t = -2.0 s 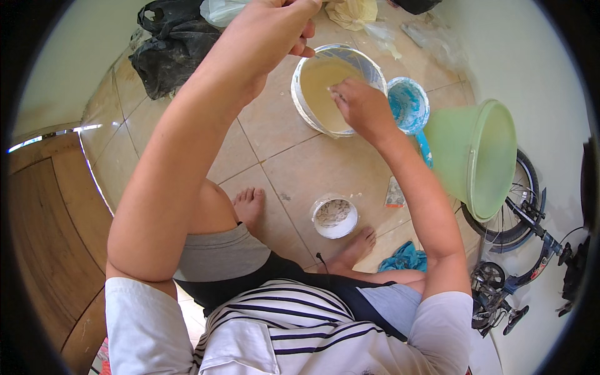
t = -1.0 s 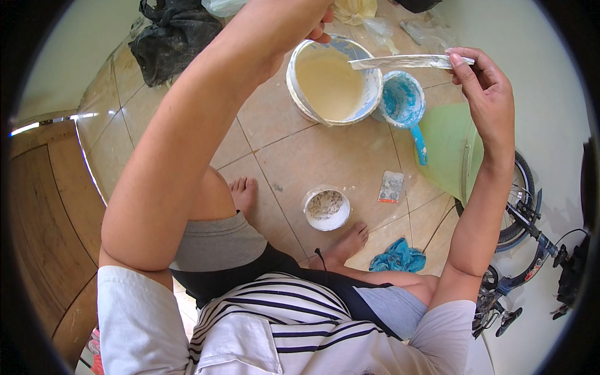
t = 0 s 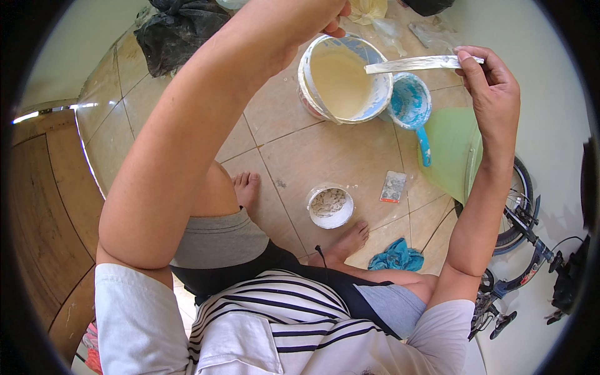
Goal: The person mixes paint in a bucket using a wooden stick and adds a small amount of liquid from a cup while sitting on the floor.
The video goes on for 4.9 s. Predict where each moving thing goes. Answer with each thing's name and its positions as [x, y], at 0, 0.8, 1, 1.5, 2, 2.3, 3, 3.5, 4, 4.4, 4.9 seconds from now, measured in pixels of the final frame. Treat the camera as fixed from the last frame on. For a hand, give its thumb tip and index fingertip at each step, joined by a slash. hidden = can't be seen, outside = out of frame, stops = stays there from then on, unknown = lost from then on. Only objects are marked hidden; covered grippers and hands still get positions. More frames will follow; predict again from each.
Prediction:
paint-coated wooden stirring stick: [423, 63] [416, 64] [389, 74] [354, 79] [367, 76] [394, 64] [396, 69] [392, 69] [389, 69] [388, 68] [383, 73]
right hand: [461, 53]/[457, 50] [448, 53]/[446, 51] [411, 67]/[410, 64] [363, 86]/[365, 84] [389, 71]/[391, 69] [428, 69]/[427, 62] [435, 84]/[431, 72] [431, 89]/[425, 73] [428, 90]/[420, 76] [427, 92]/[418, 76] [415, 92]/[408, 79]

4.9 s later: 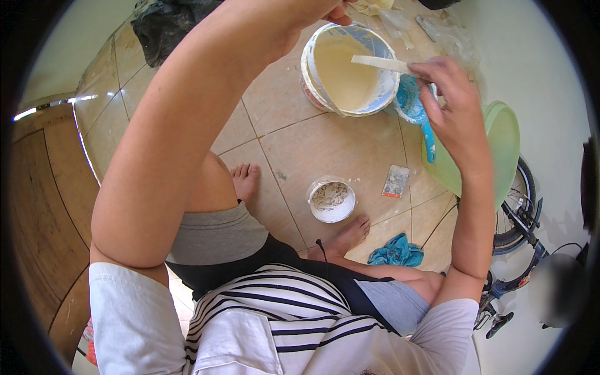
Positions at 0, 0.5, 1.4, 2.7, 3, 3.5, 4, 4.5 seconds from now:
paint-coated wooden stirring stick: [391, 65] [373, 66] [357, 88] [356, 65] [366, 71] [372, 83] [365, 103] [372, 102]
wooden-handled paintbrush: hidden hidden outside outside [295, 3] [324, 3] [345, 9] [350, 11]
white paint bucket: [349, 69] [349, 69] [349, 69] [349, 69] [349, 69] [364, 78] [379, 88] [377, 91]
left hand: outside outside outside outside/[279, 6] [293, 15]/[293, 27] [319, 15]/[322, 29] [339, 23]/[340, 41] [355, 47]/[342, 50]
right hand: [424, 86]/[417, 72] [378, 73]/[377, 66] [368, 82]/[368, 78] [372, 75]/[371, 72] [383, 83]/[382, 81] [388, 95]/[386, 90] [372, 113]/[377, 109] [387, 114]/[385, 107]

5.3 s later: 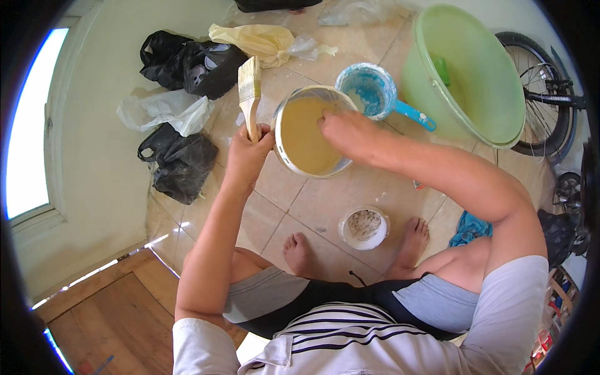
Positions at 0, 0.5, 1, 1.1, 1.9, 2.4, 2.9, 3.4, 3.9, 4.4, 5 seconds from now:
wooden-handled paintbrush: [249, 97] [261, 95] [255, 95] [256, 95] [255, 96] [257, 96] [261, 96] [265, 99] [275, 99] [278, 99] [283, 93]
white paint bucket: [314, 131] [326, 132] [325, 133] [325, 133] [325, 135] [327, 136] [326, 134] [323, 134] stops
left hand: [273, 134]/[268, 131] [284, 133]/[278, 131] [278, 133]/[273, 131] [280, 133]/[273, 130] [276, 134]/[271, 132] [276, 134]/[273, 131] [281, 134]/[274, 131] [283, 135]/[276, 134] [292, 135]/[282, 133] stops
right hand: [337, 134]/[333, 130] [349, 132]/[347, 128] [340, 127]/[336, 122] [328, 134]/[324, 130] [339, 132]/[335, 127] [340, 149]/[338, 145] [338, 146]/[337, 145] [340, 132]/[340, 130] [353, 132]/[351, 129] [351, 149]/[349, 146] [352, 134]/[350, 126]

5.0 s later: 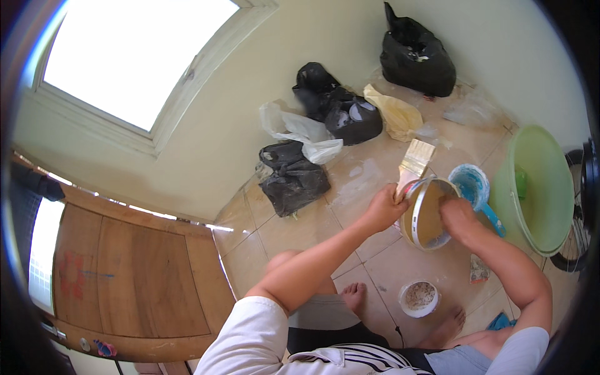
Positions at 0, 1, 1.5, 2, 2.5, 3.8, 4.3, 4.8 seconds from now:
right hand: [445, 218]/[445, 211] [449, 228]/[449, 224] [443, 229]/[444, 223] [444, 220]/[446, 219] [449, 215]/[452, 212] [455, 218]/[458, 212] [453, 224]/[454, 221] [444, 231]/[445, 227]

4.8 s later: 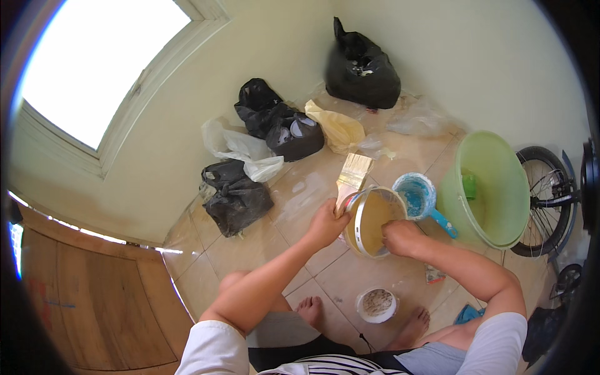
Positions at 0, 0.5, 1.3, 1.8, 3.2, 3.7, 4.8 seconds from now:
right hand: [389, 239]/[390, 235] [386, 233]/[385, 229] [384, 235]/[384, 230] [386, 225]/[386, 221] [387, 239]/[391, 234] [381, 238]/[385, 234] [389, 233]/[394, 230]

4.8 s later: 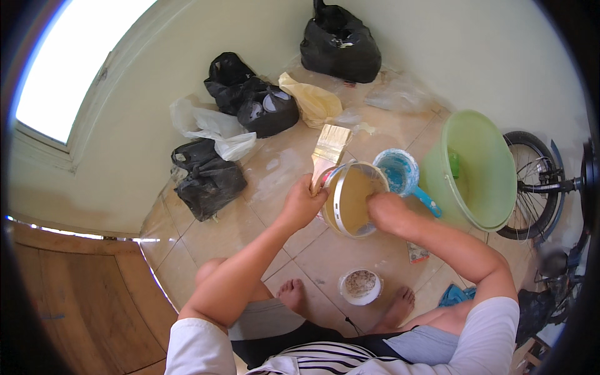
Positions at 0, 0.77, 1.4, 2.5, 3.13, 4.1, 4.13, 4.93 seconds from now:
wooden-handled paintbrush: [326, 154] [325, 154] [313, 151] [317, 150] stops
right hand: [371, 212]/[375, 208] [372, 203]/[373, 198] [353, 196]/[354, 192] [365, 200]/[364, 195] [369, 213]/[370, 210] [358, 205]/[360, 200] [359, 201]/[361, 197] [348, 201]/[352, 197]

